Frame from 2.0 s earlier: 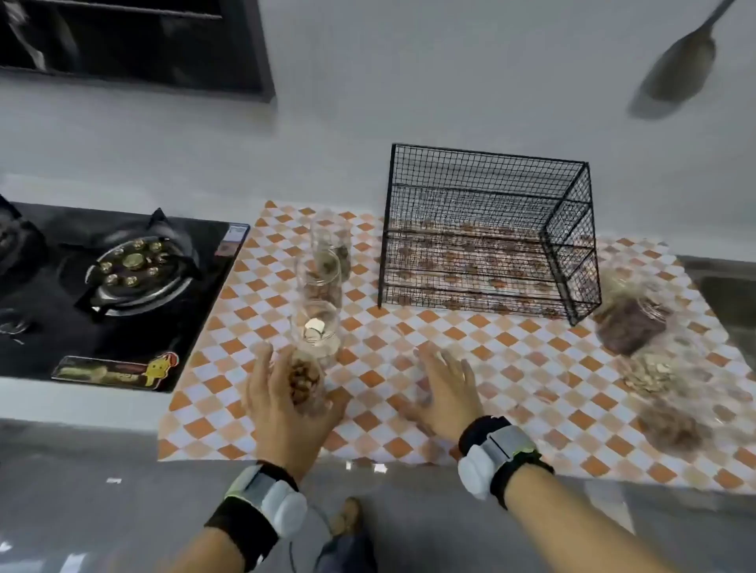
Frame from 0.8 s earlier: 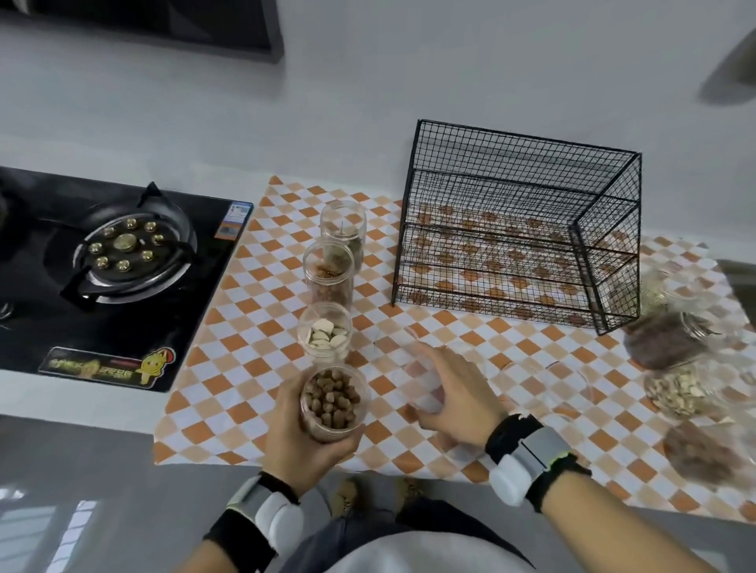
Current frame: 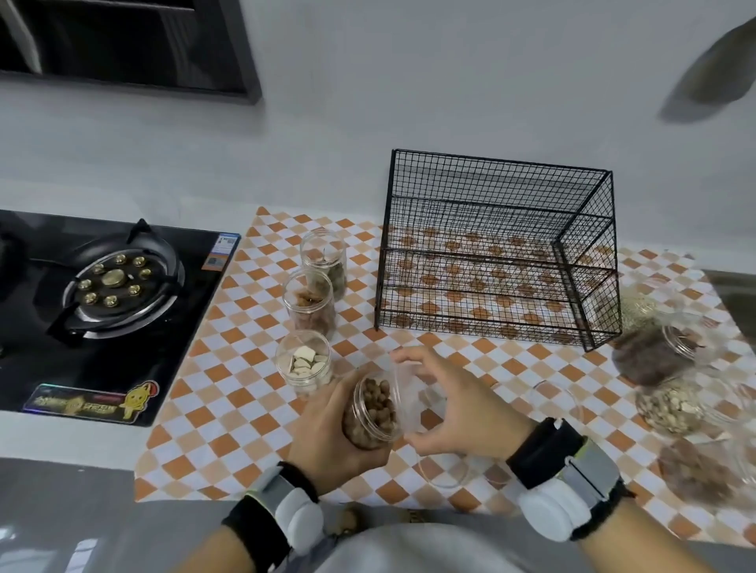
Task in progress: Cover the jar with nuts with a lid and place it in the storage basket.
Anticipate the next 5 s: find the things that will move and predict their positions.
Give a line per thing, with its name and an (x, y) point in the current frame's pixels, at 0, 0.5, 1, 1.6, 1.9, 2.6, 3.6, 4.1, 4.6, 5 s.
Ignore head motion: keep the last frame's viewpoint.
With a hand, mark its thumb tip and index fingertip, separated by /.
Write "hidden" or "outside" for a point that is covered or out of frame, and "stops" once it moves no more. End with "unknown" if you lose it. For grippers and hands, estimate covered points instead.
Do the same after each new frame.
clear jar of nuts: (371, 412) (384, 410) (387, 402) (399, 385) (403, 378) (418, 351) (429, 266) (412, 273) (400, 281) (402, 281)
clear plastic lid: (410, 399) (403, 401) (407, 387) (421, 373) (425, 366) (431, 334) (439, 238) (418, 245) (403, 261) (405, 261)
left hand: (394, 447)/(371, 366) (405, 445)/(385, 364) (407, 435)/(392, 356) (417, 420)/(403, 340) (421, 414)/(407, 332) (436, 383)/(423, 311) (429, 307)/(385, 255) (395, 323)/(374, 287) (389, 332)/(371, 302) (376, 338)/(363, 306)
right hand: (407, 436)/(392, 360) (405, 439)/(378, 364) (383, 410)/(393, 357) (407, 403)/(404, 340) (413, 402)/(406, 330) (412, 339)/(435, 324) (411, 250)/(455, 216) (391, 260)/(426, 238) (376, 276)/(413, 251) (376, 278)/(423, 244)

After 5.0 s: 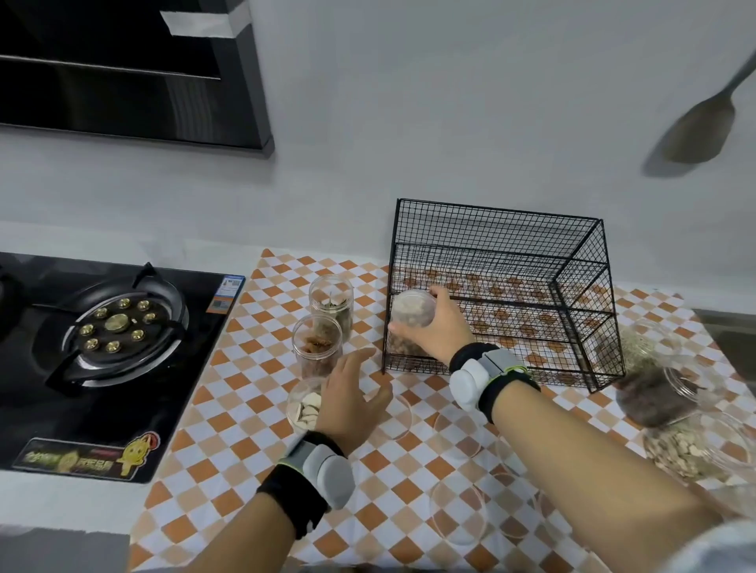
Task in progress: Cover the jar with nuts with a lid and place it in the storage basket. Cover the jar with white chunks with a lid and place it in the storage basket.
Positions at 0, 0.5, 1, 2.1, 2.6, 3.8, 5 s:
clear jar of white chunks: (308, 408) (320, 406) (318, 408) (411, 414) (493, 415) (521, 398) (519, 382)
clear plastic lid: (391, 416) (391, 416) (382, 416) (473, 414) (547, 414) (573, 394) (544, 369)
left hand: (388, 385)/(375, 352) (350, 410)/(301, 366) (341, 428)/(293, 385) (440, 451)/(412, 379) (535, 458)/(509, 380) (570, 433)/(547, 363) (561, 414)/(533, 343)
right hand: (387, 324)/(431, 289) (389, 404)/(399, 390) (368, 439)/(388, 391) (454, 442)/(472, 364) (540, 444)/(534, 378) (576, 408)/(553, 361) (547, 380)/(526, 345)

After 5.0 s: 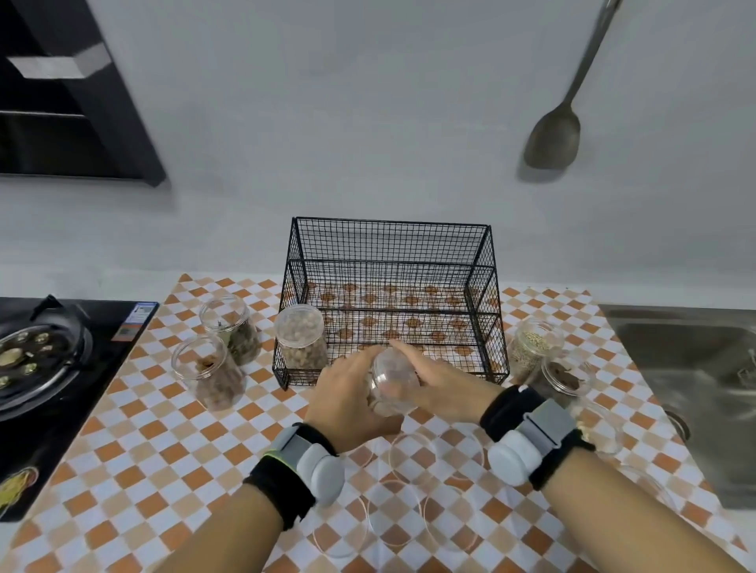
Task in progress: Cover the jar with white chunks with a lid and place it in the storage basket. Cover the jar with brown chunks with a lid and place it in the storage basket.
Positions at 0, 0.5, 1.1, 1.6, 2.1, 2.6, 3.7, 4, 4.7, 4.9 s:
clear jar of white chunks: (387, 388) (384, 385) (379, 370) (374, 334) (360, 339) (361, 344) stops
clear plastic lid: (395, 373) (392, 373) (381, 350) (376, 308) (361, 318) (361, 329) (366, 333) stops
clear plastic lid: (382, 428) (382, 428) (382, 428) (382, 428) (382, 428) (382, 428) (382, 428) (382, 428) (353, 439) (355, 437)
left hand: (407, 416)/(390, 348) (402, 424)/(394, 363) (410, 395)/(377, 340) (367, 407)/(335, 362) (356, 429)/(335, 395) (343, 422)/(327, 393) (242, 369)/(160, 360) (240, 366)/(167, 362) (228, 365)/(171, 363) (234, 382)/(179, 365)
right hand: (377, 383)/(387, 351) (369, 387)/(385, 360) (358, 357)/(381, 345) (356, 319)/(387, 291) (340, 331)/(369, 293) (340, 345)/(369, 314) (339, 461)/(347, 409) (330, 470)/(349, 413) (340, 461)/(349, 412) (341, 459)/(351, 409)

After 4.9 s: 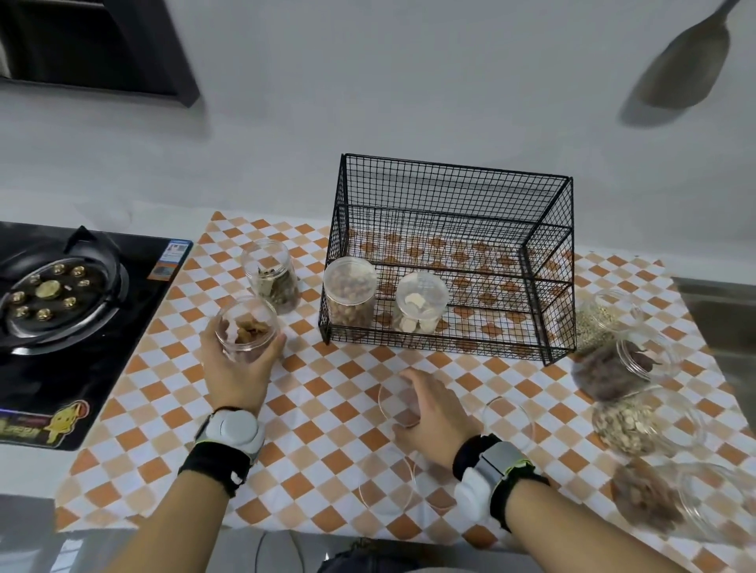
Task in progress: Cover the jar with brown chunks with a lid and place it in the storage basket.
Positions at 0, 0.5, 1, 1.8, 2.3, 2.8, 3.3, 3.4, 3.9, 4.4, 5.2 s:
clear jar of brown chunks: (247, 331) (300, 365) (353, 381) (376, 383) (388, 388) (394, 392) (396, 389) (400, 389) (412, 387) (420, 384) (423, 382)
clear plastic lid: (402, 399) (411, 390) (436, 380) (440, 385) (430, 395) (433, 401) (439, 399) (446, 399) (458, 393) (468, 395) (477, 392)
left hand: (282, 336)/(223, 314) (334, 377)/(281, 333) (384, 406)/(352, 340) (400, 418)/(384, 336) (414, 426)/(399, 340) (415, 431)/(405, 348) (418, 428)/(409, 346) (425, 429)/(413, 343) (433, 426)/(422, 342) (439, 426)/(431, 340) (442, 425)/(433, 338)
right hand: (389, 422)/(400, 371) (399, 421)/(407, 346) (418, 400)/(432, 320) (415, 414)/(404, 331) (416, 417)/(390, 344) (399, 396)/(402, 353) (416, 414)/(413, 341) (425, 432)/(408, 345) (424, 386)/(438, 358) (443, 418)/(430, 340) (432, 403)/(431, 339)

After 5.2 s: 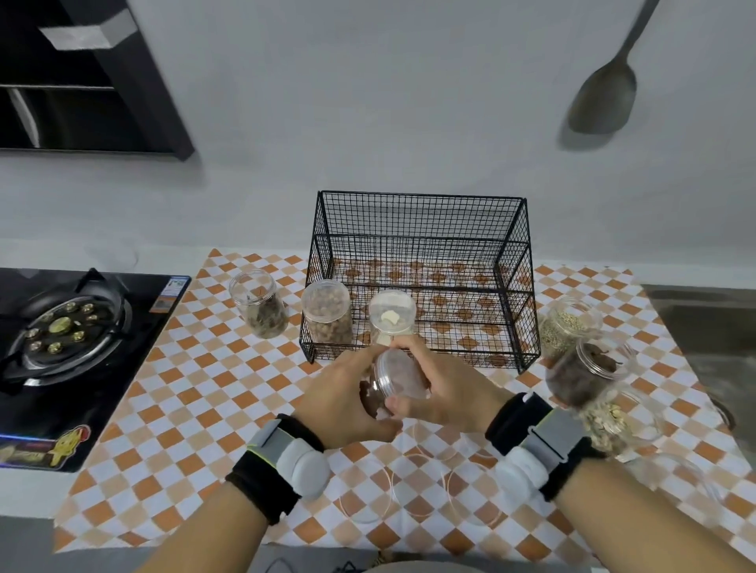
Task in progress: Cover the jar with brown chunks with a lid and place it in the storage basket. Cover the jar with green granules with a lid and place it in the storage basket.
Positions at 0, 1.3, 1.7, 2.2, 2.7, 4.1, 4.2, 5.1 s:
clear jar of brown chunks: (384, 385) (411, 374) (447, 332) (461, 307) (455, 316) stops
clear plastic lid: (402, 376) (417, 360) (458, 305) (466, 280) (460, 295) (464, 302) stops
clear plastic lid: (364, 490) (364, 490) (364, 490) (364, 490) (364, 490) (364, 490) (371, 486) (381, 435)
left hand: (400, 422)/(393, 344) (435, 407)/(417, 342) (437, 412)/(391, 333) (425, 417)/(384, 350) (417, 417)/(380, 355) (403, 490)/(386, 421) (397, 514)/(385, 434) (399, 463)/(378, 406)
right hand: (383, 398)/(388, 344) (392, 373)/(411, 333) (433, 318)/(465, 279) (442, 296)/(477, 260) (436, 311)/(468, 273) (443, 392)/(448, 373) (439, 408)/(441, 390) (409, 418)/(403, 417)

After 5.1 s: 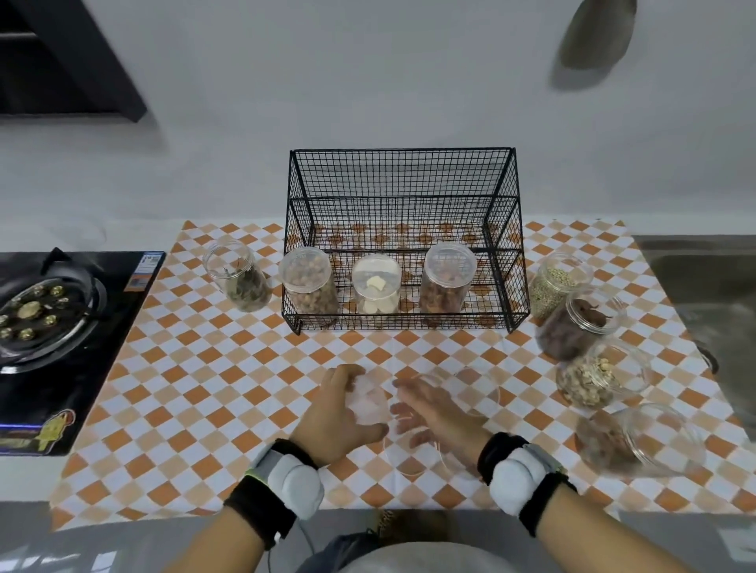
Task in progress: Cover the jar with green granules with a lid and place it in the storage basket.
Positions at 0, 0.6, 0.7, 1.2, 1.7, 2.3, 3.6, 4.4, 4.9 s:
clear jar of green granules: (239, 276) (239, 276) (239, 276) (239, 276) (227, 268) (257, 290) (494, 355) (489, 356) (486, 356)
clear plastic lid: (370, 402) (398, 385) (399, 378) (403, 361) (417, 350) (473, 338) (572, 342) (553, 343) (542, 346)
left hand: (388, 428)/(366, 374) (403, 398)/(381, 342) (351, 344)/(332, 320) (255, 284)/(188, 283) (255, 264)/(211, 259) (306, 298)/(243, 258) (512, 399)/(504, 316) (507, 398)/(496, 311) (506, 397)/(495, 312)
right hand: (396, 385)/(391, 383) (393, 386)/(389, 364) (397, 380)/(395, 357) (404, 366)/(413, 349) (415, 362)/(426, 341) (462, 360)/(470, 311) (540, 389)/(519, 306) (512, 357)/(506, 323) (516, 323)/(518, 346)

